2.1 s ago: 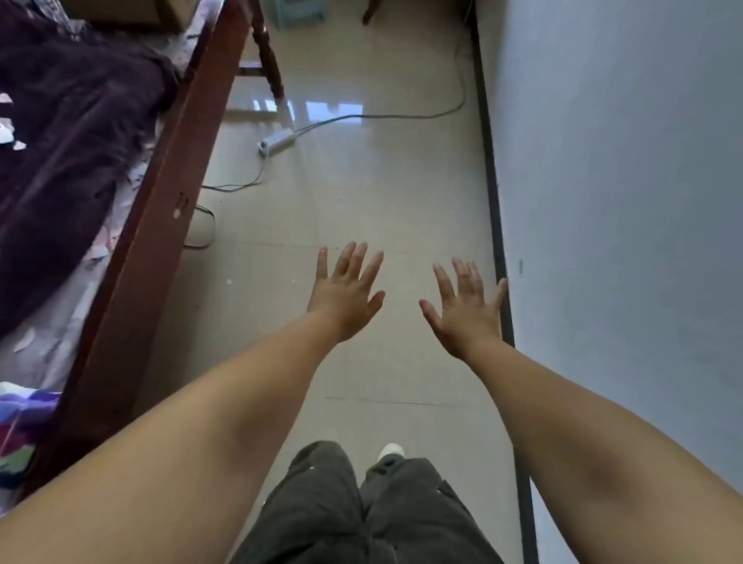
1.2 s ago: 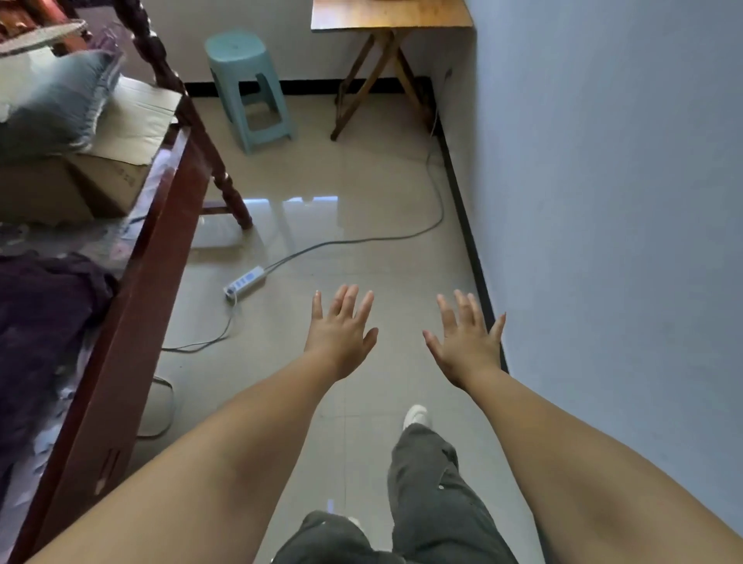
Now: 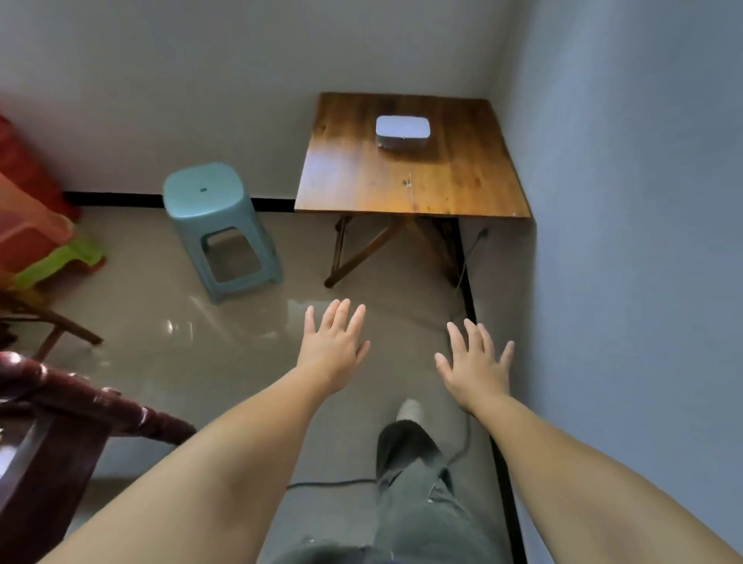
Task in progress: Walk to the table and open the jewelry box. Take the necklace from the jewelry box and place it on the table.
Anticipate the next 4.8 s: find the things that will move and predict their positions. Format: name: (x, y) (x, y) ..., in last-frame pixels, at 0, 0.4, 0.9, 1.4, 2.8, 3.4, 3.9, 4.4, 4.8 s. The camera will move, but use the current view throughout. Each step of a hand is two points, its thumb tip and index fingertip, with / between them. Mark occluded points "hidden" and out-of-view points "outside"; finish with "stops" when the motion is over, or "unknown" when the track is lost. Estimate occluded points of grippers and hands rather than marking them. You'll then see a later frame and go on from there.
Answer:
silver necklace with small pale pendant: hidden hidden hidden hidden (387, 145) (391, 104) (381, 128) (350, 178) (348, 173)
left hand: (366, 334)/(359, 300) (384, 204)/(373, 186) (379, 141)/(369, 134) (376, 127)/(379, 135) (384, 140)/(381, 135) (386, 111)/(387, 104) (364, 143)/(371, 146) (348, 184)/(351, 189) (355, 190)/(350, 190)
right hand: (440, 349)/(452, 320) (439, 208)/(446, 191) (416, 149)/(422, 141) (406, 148)/(405, 141) (389, 131)/(390, 132) (389, 91)/(388, 91) (389, 94)/(387, 91) (353, 144)/(351, 144) (360, 132)/(357, 134)

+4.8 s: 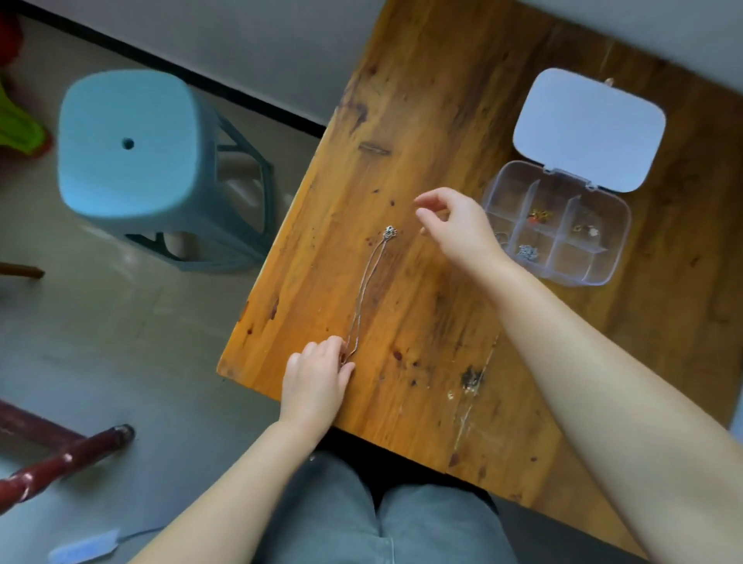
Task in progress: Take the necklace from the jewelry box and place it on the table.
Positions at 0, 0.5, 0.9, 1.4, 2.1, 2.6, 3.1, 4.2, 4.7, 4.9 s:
gold necklace with red pendant: (537, 216) (531, 219) (538, 213) (550, 204) (486, 275) (441, 325) (414, 326) (421, 350) stops
thin necklace with white flower pendant: (586, 230) (586, 230) (586, 230) (586, 230) (586, 230) (586, 230) (586, 230) hidden (643, 246) (595, 284)
left hand: (353, 359)/(343, 353) (491, 251)/(490, 229) (493, 238)/(486, 239) (504, 234)/(496, 228) (501, 331)/(510, 319) (449, 254)/(426, 272) (436, 285)/(431, 269) (491, 242)/(486, 239) (616, 266)/(612, 267) (561, 285)/(544, 309)
right hand: (421, 208)/(416, 202) (545, 221)/(530, 203) (536, 217)/(531, 213) (543, 204)/(532, 202) (493, 290)/(478, 285) (442, 365)/(437, 372) (393, 364)/(405, 377) (573, 230)/(576, 223) (665, 254)/(656, 234) (643, 297)/(645, 280)

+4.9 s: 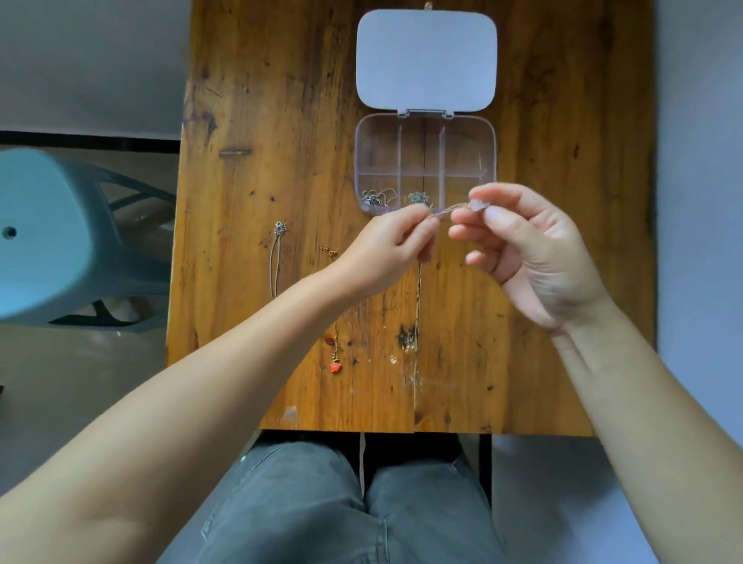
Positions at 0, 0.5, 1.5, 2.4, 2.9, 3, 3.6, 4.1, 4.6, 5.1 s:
thin necklace with white flower pendant: (455, 208) (404, 290) (387, 321) stops
silver necklace with round white pendant: (378, 198) (378, 198) (367, 200) (451, 225) (451, 315) (451, 316) (449, 338) stops
silver necklace with small crystal pendant: (419, 199) (419, 199) (419, 199) (419, 199) (419, 199) (419, 199) (413, 199) (413, 202) (492, 206) (549, 284)
left hand: (433, 220)/(427, 249) (376, 244)/(379, 248) (367, 203)/(354, 173) (444, 231)/(438, 255) (460, 261)/(449, 264) (455, 267)/(448, 266) (378, 211)/(373, 203) (375, 203)/(374, 201) (481, 238)/(489, 242) (486, 265)/(508, 282)
right hand: (485, 206)/(474, 190) (431, 331)/(431, 317) (373, 198)/(366, 189) (476, 206)/(469, 201) (452, 360)/(449, 356) (446, 366)/(444, 363) (423, 192)/(407, 180) (412, 206)/(406, 202) (502, 191)/(492, 185) (558, 280)/(556, 273)

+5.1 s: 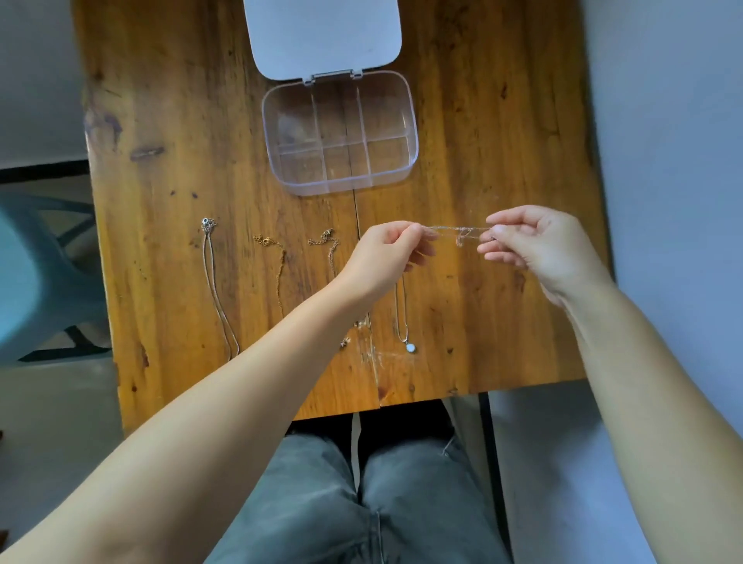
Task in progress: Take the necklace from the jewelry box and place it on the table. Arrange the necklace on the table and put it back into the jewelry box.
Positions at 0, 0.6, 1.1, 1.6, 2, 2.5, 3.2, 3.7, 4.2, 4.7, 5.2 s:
silver necklace with small pale pendant: (215, 288) (215, 288) (215, 288) (215, 288) (215, 288) (229, 312) (177, 229) (302, 95) (291, 128) stops
gold necklace with red pendant: (280, 277) (280, 277) (280, 277) (280, 277) (280, 277) (280, 277) (280, 277) (280, 277) (280, 277) (272, 299) (314, 162)
silver necklace with small crystal pendant: (457, 233) (544, 223) (498, 273) (483, 280) (306, 252) stops
left hand: (414, 226)/(440, 240) (508, 225)/(497, 253) (482, 190)/(469, 206) (459, 220)/(458, 208) (229, 298)/(230, 300) (238, 360)/(231, 365) (105, 216)/(108, 209) (252, 109)/(267, 102) (232, 154)/(253, 155) (302, 344)/(281, 337) (293, 236)/(298, 233)
right hand: (492, 229)/(488, 223) (541, 210)/(534, 204) (476, 332)/(472, 330) (480, 321)/(473, 330) (307, 250)/(296, 262) (210, 278)/(215, 269) (207, 234)/(209, 249) (304, 60)/(283, 60) (293, 119)/(279, 121) (268, 243)/(274, 236) (322, 115)/(318, 119)

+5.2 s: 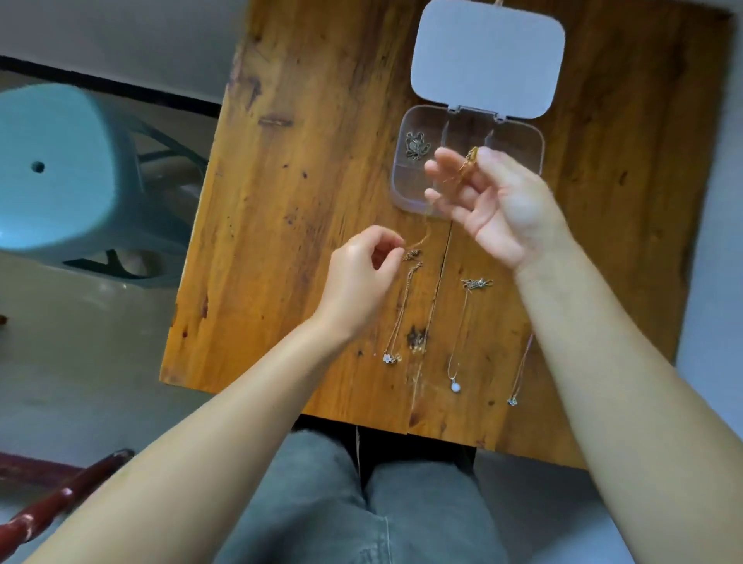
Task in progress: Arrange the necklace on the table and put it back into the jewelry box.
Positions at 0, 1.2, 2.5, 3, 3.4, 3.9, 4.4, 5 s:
gold necklace with red pendant: (453, 192) (463, 157) stops
silver necklace with round white pendant: (462, 333) (460, 330) hidden (412, 188) stops
silver necklace with small crystal pendant: (521, 370) (521, 370) (521, 370) (521, 370) (545, 328) (520, 171) (454, 202) (454, 202)
left hand: (398, 249)/(404, 249) (448, 394)/(453, 367) (417, 178)/(410, 174) (504, 409)/(517, 390) (516, 366)/(512, 366) (455, 182)/(454, 187) (425, 191)/(423, 191) (403, 262)/(399, 261)
right hand: (475, 151)/(473, 156) (476, 287)/(478, 284) (473, 163)/(459, 162) (544, 304)/(554, 293) (561, 291)/(553, 294) (563, 146)/(556, 149) (492, 220)/(478, 218) (387, 352)/(395, 345)

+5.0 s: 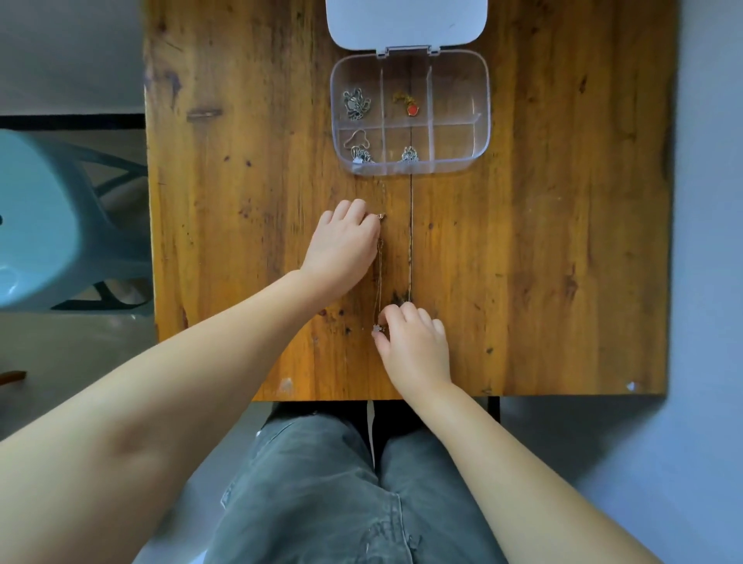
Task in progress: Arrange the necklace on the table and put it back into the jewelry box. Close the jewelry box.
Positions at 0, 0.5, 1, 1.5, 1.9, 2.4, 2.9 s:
clear jewelry box with white lid: (409, 77) (409, 77) (409, 77) (409, 77) (409, 77) (413, 69) (410, 114)
thin necklace with white flower pendant: (380, 273) (532, 252) (628, 242) (621, 242) (621, 242) (621, 242) hidden
left hand: (370, 230)/(367, 229) (517, 168)/(526, 175) (642, 157)/(660, 157) (616, 145)/(628, 145) (350, 24)/(363, 17) (323, 14)/(333, 10) (329, 110)/(336, 73)
right hand: (375, 323)/(382, 315) (530, 298)/(538, 294) (614, 305)/(613, 300) (634, 296)/(642, 286) (534, 49)/(520, 41) (501, 12)/(496, 2) (491, 104)/(484, 74)

